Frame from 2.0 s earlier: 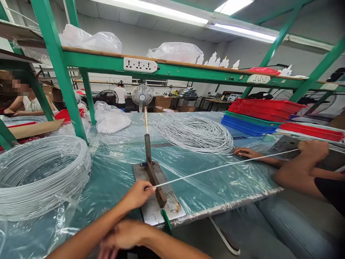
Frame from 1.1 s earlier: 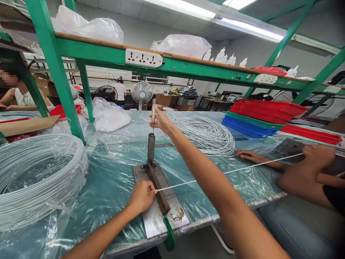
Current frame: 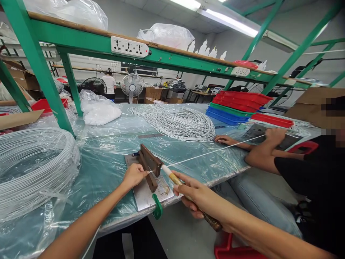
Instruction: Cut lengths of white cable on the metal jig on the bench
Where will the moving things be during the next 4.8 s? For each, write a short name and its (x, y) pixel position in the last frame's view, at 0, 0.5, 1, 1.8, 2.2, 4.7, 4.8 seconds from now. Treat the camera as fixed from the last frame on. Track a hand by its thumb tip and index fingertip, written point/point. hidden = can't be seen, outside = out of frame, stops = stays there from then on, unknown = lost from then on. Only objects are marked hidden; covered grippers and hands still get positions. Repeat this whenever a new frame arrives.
cutter lever with wooden handle: (175, 179) (174, 181) (172, 192) (139, 118) stops
white cable: (148, 172) (149, 172) (147, 170) (131, 187) (118, 168) (122, 179) (112, 181)
left hand: (150, 172)/(142, 176) (150, 171)/(141, 175) (149, 169)/(142, 174) (137, 172)/(138, 183) (110, 148)/(112, 152) unknown
right hand: (175, 189)/(167, 171) (171, 189)/(167, 176) (171, 202)/(170, 186) (135, 103)/(135, 107) (130, 130)/(125, 131) (120, 166)/(112, 181) (109, 173)/(99, 185)

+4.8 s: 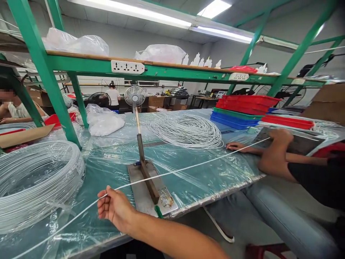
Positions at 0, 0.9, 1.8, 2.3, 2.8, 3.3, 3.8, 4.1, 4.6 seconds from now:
cutter lever with wooden handle: (139, 129) (139, 129) (153, 133) (173, 183) (171, 186) (172, 192) (166, 164) (162, 148) (138, 128)
white cable: (112, 191) (146, 185) (150, 185) (149, 185) (148, 182) (148, 181) (142, 178) (141, 182) (133, 199)
right hand: (110, 183)/(100, 195) (132, 154)/(130, 160) (161, 114)/(155, 125) (174, 190)/(169, 172) (167, 193)/(172, 194) (166, 197)/(170, 201) unknown

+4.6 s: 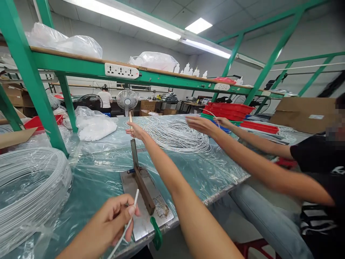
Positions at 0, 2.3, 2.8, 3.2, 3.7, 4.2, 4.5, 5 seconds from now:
cutter lever with wooden handle: (132, 134) (130, 137) (130, 137) (130, 137) (130, 137) (132, 135) (136, 133) (156, 156)
white cable: (130, 218) (148, 168) (71, 226) (104, 209) (129, 197) (133, 195) (137, 196) (141, 200)
right hand: (126, 122)/(128, 124) (161, 166)/(160, 168) (66, 219)/(60, 229) unknown

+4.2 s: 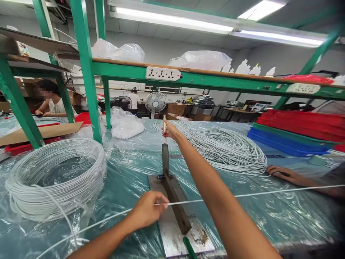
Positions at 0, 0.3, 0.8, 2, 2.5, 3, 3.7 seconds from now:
cutter lever with wooden handle: (165, 139) (172, 138) (202, 170) (214, 228) (204, 242) (195, 149) (169, 139)
white cable: (166, 204) (171, 207) (174, 213) (175, 207) (171, 207) (169, 205) (125, 189)
left hand: (166, 206)/(169, 207) (167, 208)/(170, 213) (171, 213)/(173, 218) (173, 207)/(167, 209) (174, 205)/(166, 208) (173, 206)/(160, 212) (142, 167)/(134, 166)
right hand: (164, 119)/(161, 125) (180, 115)/(171, 122) (212, 161)/(204, 156) (215, 246)/(208, 220) outside/(208, 237) (217, 128)/(199, 138) (157, 137)/(156, 130)

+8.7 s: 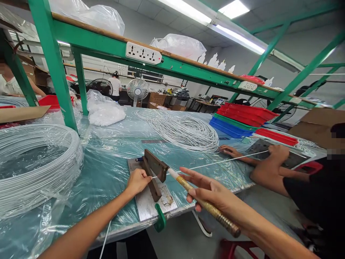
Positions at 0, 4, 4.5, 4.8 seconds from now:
cutter lever with wooden handle: (181, 181) (145, 124) stops
white cable: (151, 178) hidden (127, 188) (108, 188)

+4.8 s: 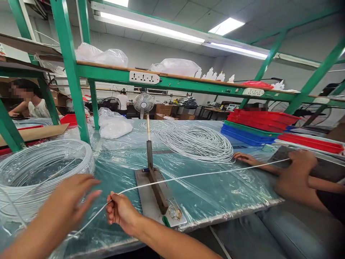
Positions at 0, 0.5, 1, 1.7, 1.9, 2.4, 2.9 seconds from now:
cutter lever with wooden handle: (149, 136) (149, 136) (149, 135) (171, 149) (178, 170) (182, 197) (183, 220)
white cable: (116, 195) (157, 189) (157, 190) (158, 188) (158, 187) (157, 187) (155, 187)
left hand: (100, 196)/(100, 185) (157, 188)/(155, 198) (154, 191)/(157, 195) (158, 187)/(151, 192) (157, 187)/(151, 191) (157, 186)/(151, 191) (159, 184)/(150, 190)
right hand: (109, 192)/(107, 202) outside/(127, 257) (148, 121)/(147, 124) (175, 134)/(174, 142) (183, 171)/(176, 163) (177, 203)/(185, 211) (178, 225)/(178, 211)

